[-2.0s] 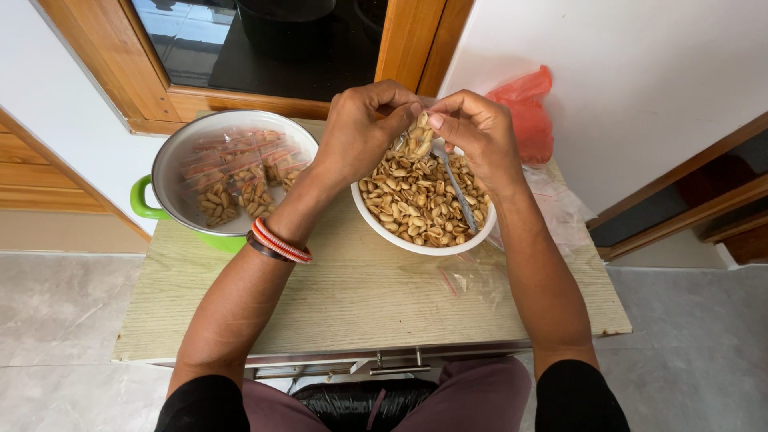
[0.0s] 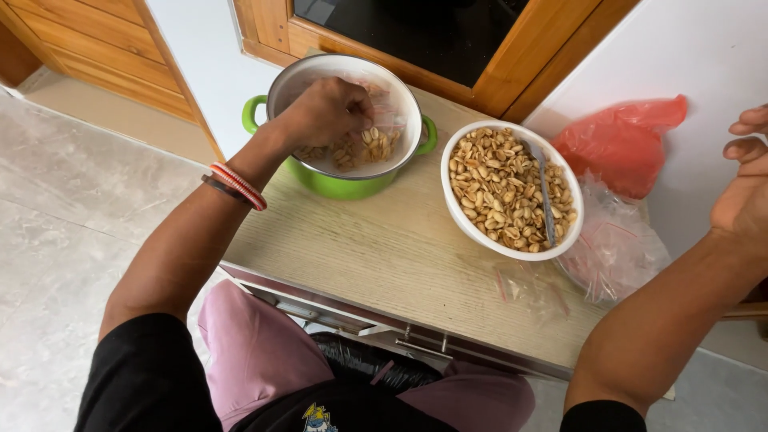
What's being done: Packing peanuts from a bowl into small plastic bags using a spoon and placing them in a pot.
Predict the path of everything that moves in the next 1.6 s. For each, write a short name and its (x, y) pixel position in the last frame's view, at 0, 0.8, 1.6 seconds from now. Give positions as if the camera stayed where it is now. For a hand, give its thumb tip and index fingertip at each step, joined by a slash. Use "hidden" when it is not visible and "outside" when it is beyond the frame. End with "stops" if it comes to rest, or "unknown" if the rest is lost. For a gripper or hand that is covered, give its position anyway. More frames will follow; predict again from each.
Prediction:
small clear plastic bag of peanuts: (379, 134) (385, 140) (472, 150)
left hand: (364, 124)/(368, 125) (375, 104)/(379, 103) (472, 163)/(466, 78)
right hand: (764, 141)/(760, 119) outside (696, 162)/(710, 138)

